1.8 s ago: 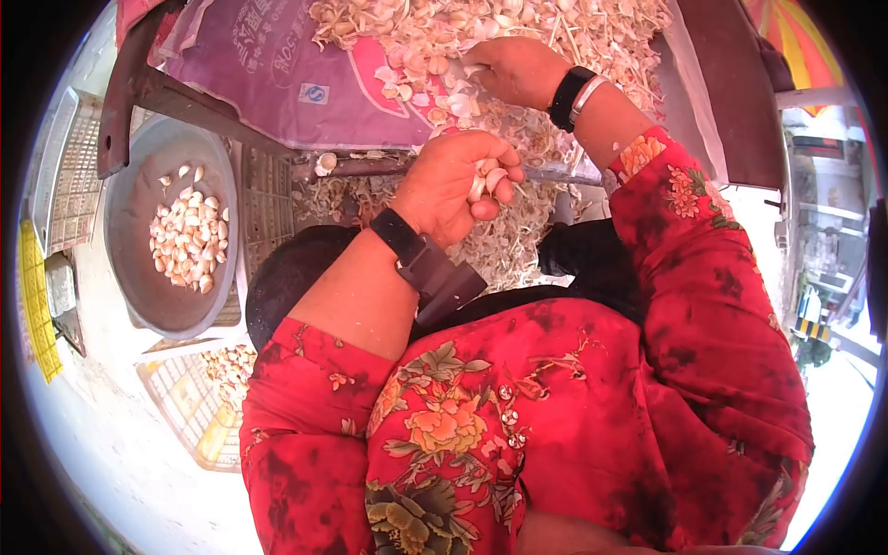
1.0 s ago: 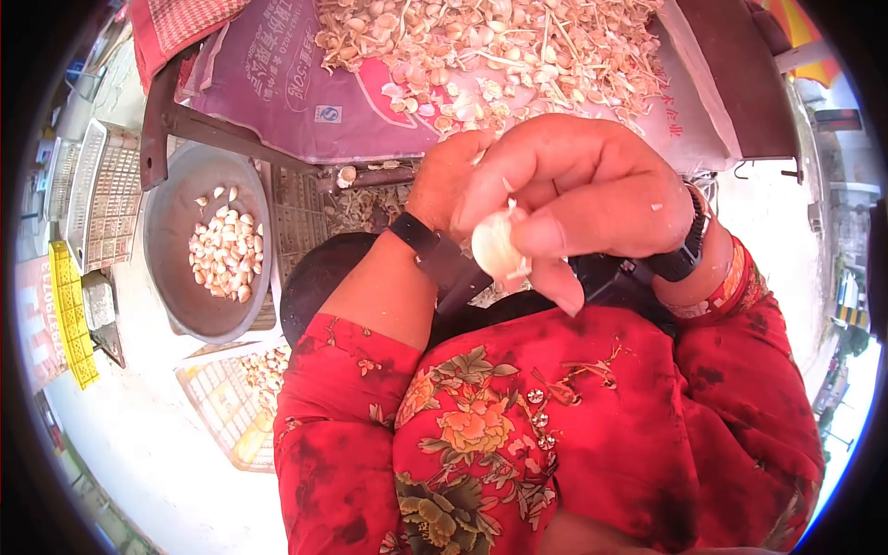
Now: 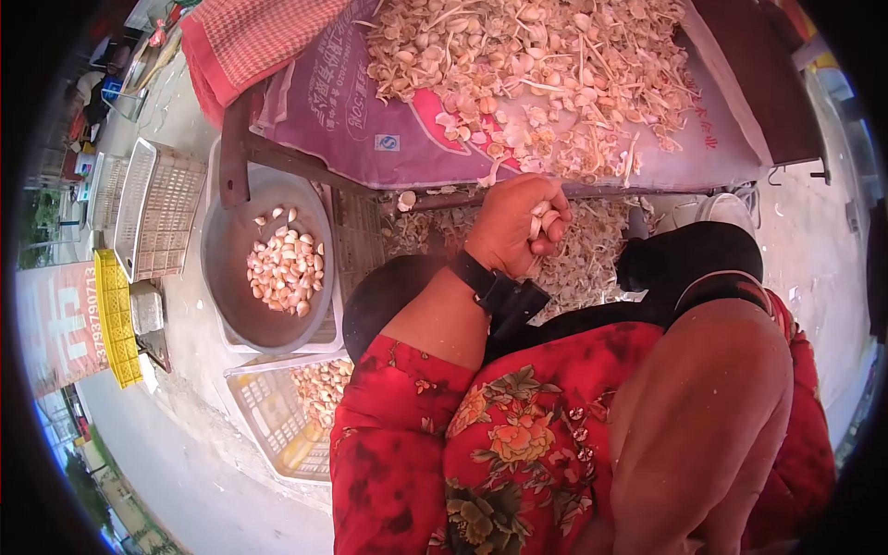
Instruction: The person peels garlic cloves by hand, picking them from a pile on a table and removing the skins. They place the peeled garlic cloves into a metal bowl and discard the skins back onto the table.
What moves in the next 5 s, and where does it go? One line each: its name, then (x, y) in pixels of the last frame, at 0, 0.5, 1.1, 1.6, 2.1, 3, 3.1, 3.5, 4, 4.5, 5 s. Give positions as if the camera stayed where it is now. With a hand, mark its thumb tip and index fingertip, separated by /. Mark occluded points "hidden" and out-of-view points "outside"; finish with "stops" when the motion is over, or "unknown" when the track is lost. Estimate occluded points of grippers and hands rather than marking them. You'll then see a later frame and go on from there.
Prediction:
handful of garlic cloves: (542, 219) (531, 236) (319, 286) hidden hidden hidden hidden hidden hidden hidden hidden
handful of garlic cloves: hidden hidden hidden hidden hidden hidden (473, 181) (481, 186) (540, 198) (518, 194) (510, 179)
left hand: (551, 185)/(560, 206) (536, 191)/(555, 214) (286, 258)/(314, 252) (258, 295)/(268, 274) (481, 194)/(486, 177) (471, 156)/(489, 160) (467, 153)/(487, 166) (484, 145)/(491, 167) (564, 178)/(567, 186) (531, 162)/(534, 179) (512, 146)/(524, 157)
right hand: (722, 547)/outside outside (544, 295)/(544, 280) (504, 93)/(493, 83) (516, 124)/(512, 116) (551, 152)/(539, 137) (531, 140)/(521, 125) (548, 111)/(546, 116) (556, 151)/(550, 152) (522, 102)/(525, 89) (529, 99)/(535, 101)

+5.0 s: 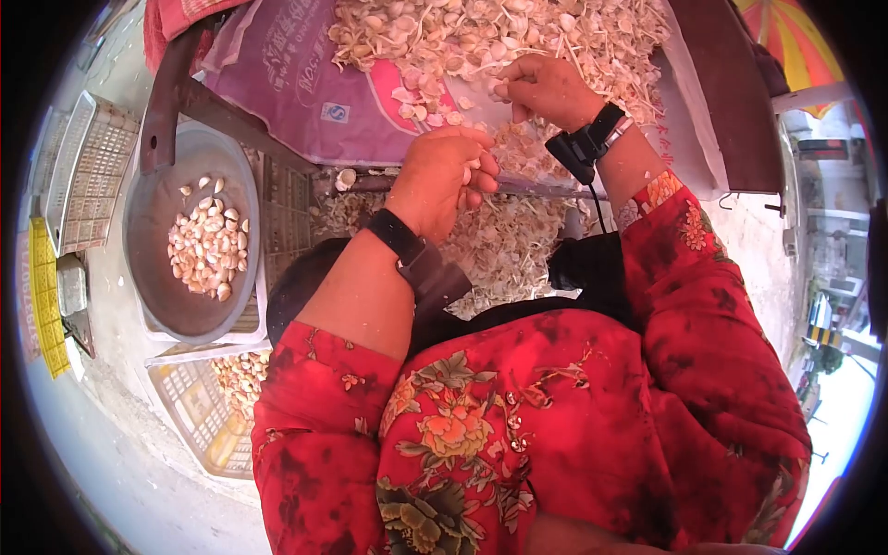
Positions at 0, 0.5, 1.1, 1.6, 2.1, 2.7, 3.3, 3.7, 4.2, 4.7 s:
handful of garlic cloves: (470, 169) (502, 182) (506, 163) (506, 170) (508, 163) (513, 183) (510, 220) (225, 249) hidden hidden
garlic clove: hidden hidden hidden hidden hidden (543, 158) (547, 200) hidden hidden hidden
left hand: (479, 135)/(489, 148) (507, 156)/(510, 177) (507, 128)/(526, 146) (518, 134)/(532, 146) (518, 132)/(527, 144) (534, 150)/(531, 172) (530, 191)/(552, 181) (206, 227)/(230, 204) (170, 249)/(194, 215) (495, 134)/(496, 138)
right hand: (500, 88)/(505, 91) (525, 188)/(540, 175) (546, 187)/(556, 182) (578, 114)/(571, 108) (539, 76)/(537, 69) (557, 161)/(542, 131) (580, 197)/(569, 161) (575, 139)/(566, 128) (517, 81)/(511, 73) (522, 100)/(515, 104)

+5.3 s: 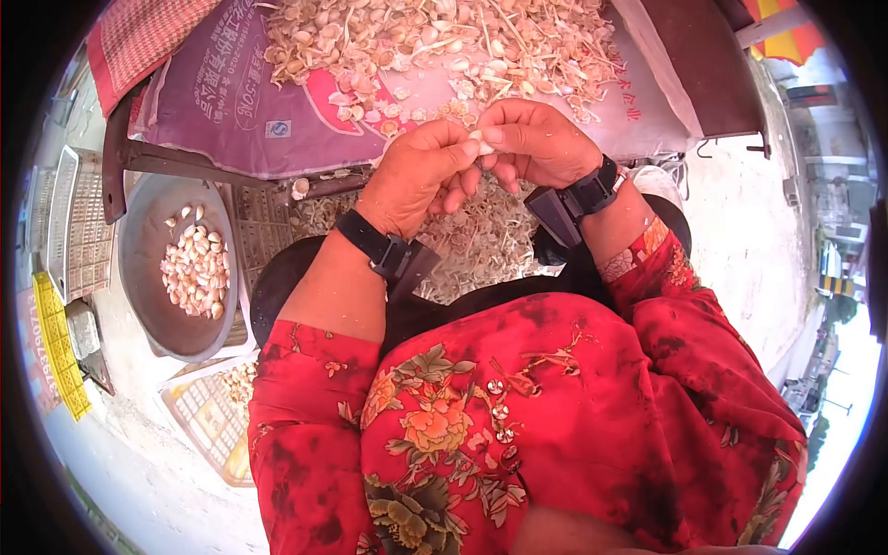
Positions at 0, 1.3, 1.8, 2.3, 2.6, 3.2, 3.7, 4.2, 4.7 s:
plump garlic clove: (479, 140) hidden hidden (418, 169) (406, 161) (420, 162) (425, 159) (418, 154) (418, 164)
left hand: (475, 145)/(480, 158) (457, 125)/(471, 142) (451, 121)/(478, 143) (419, 117)/(438, 143) (405, 111)/(426, 132) (426, 117)/(440, 132) (402, 95)/(443, 117) (414, 112)/(433, 112) (412, 111)/(431, 125)
right hand: (495, 132)/(486, 135) (659, 401)/(669, 399) (603, 286)/(598, 265) (483, 85)/(482, 78) (439, 112)/(429, 102) (494, 72)/(484, 65) (437, 71)/(438, 79) (462, 64)/(462, 57) (450, 89)/(449, 87)

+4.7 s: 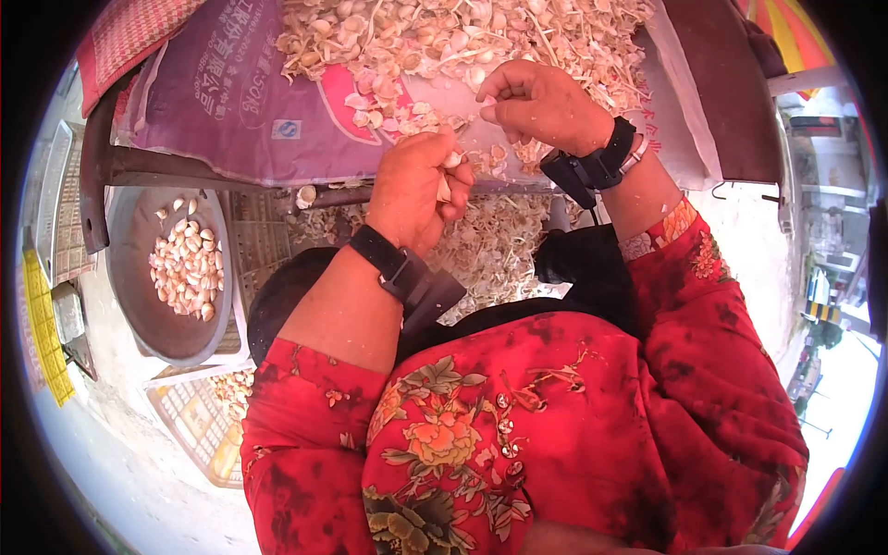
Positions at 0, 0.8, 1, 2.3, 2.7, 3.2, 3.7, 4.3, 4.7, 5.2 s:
plump garlic clove: (444, 189) (462, 202) (464, 204) (484, 192) (481, 190) (479, 183) (447, 207) hidden hidden hidden
garlic clove: hidden (482, 77) (484, 100) (492, 172) (480, 174) (480, 171) (446, 191) hidden hidden hidden
pale garlic clove: hidden hidden hidden hidden hidden (542, 92) (537, 151) (526, 210) (473, 314) (468, 302)
left hand: (443, 129)/(463, 147) (467, 144)/(486, 162) (453, 135)/(489, 159) (494, 133)/(514, 151) (492, 131)/(512, 160) (493, 138)/(510, 140) (455, 149)/(485, 159) (115, 289)/(118, 265) (471, 281)/(504, 297) (474, 280)/(476, 240)
right hand: (487, 110)/(485, 106) (484, 82)/(480, 66) (490, 114)/(480, 101) (526, 141)/(518, 136) (558, 109)/(549, 96) (547, 99)/(537, 98) (553, 160)/(534, 152) (539, 224)/(527, 218) (495, 314)/(493, 313) (495, 292)/(479, 262)

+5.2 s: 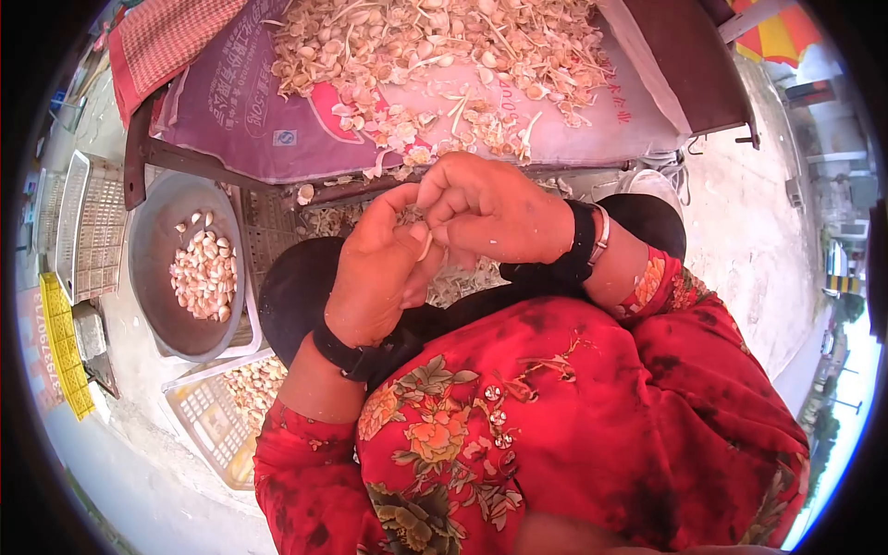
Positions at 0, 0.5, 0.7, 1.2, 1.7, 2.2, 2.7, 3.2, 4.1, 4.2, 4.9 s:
pale garlic clove: (425, 246) (218, 318) hidden hidden hidden hidden hidden hidden hidden hidden hidden
white garlic clove: hidden hidden hidden hidden (471, 76) (457, 118) (454, 159) (451, 157) (448, 183) (448, 185) (441, 179)
left hand: (425, 222)/(431, 197) (203, 310)/(210, 293) (225, 387)/(228, 383) (205, 284)/(219, 264) (426, 124)/(440, 124) (435, 106)/(469, 130) (445, 121)/(468, 147) (457, 125)/(469, 134) (468, 142)/(477, 155) (469, 159)/(476, 172) (452, 142)/(466, 153)
right hand: (445, 233)/(429, 209) (491, 93)/(485, 91) (498, 67)/(491, 55) (477, 88)/(467, 68) (486, 78)/(476, 75) (464, 110)/(452, 105) (491, 108)/(481, 106) (494, 82)/(496, 72) (484, 111)/(468, 122) (489, 110)/(473, 122) (468, 74)/(471, 65)

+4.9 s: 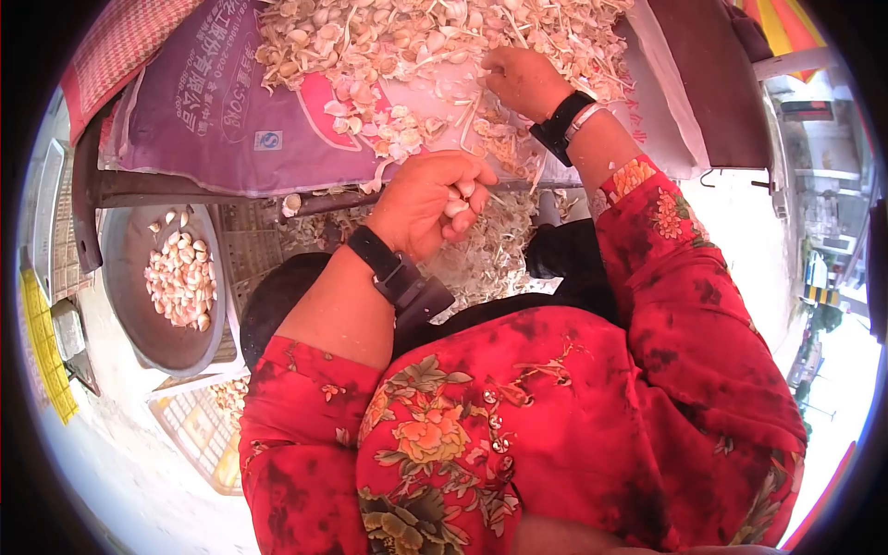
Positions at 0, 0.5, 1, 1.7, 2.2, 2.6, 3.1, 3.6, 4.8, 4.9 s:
white garlic clove: (455, 208) (458, 190) (449, 189) (446, 191) (432, 178) (403, 171) hidden hidden hidden hidden
white garlic clove: hidden (495, 83) (449, 168) (448, 169) (429, 157) (402, 153) hidden hidden (422, 282) (422, 264)
garlic clove with papery skin: hidden hidden hidden (476, 95) (444, 124) (417, 121) (485, 315) hidden (485, 252) (477, 235)
garlic clove: hidden hidden hidden hidden hidden hidden hidden (443, 95) (473, 96) (498, 107)
left hand: (471, 166)/(485, 180) (463, 145)/(480, 159) (446, 128)/(469, 155) (447, 135)/(468, 145) (420, 118)/(448, 128) (397, 118)/(409, 117) (456, 303)/(516, 283) outside (448, 224)/(499, 224) (444, 208)/(491, 208)
right hand: (485, 77)/(488, 65) (511, 81)/(491, 75) (476, 59)/(464, 48) (490, 88)/(466, 80) (450, 119)/(440, 117) (426, 89)/(419, 99) (441, 74)/(434, 65) (464, 87)/(459, 78) (478, 108)/(463, 81) (511, 120)/(487, 89)

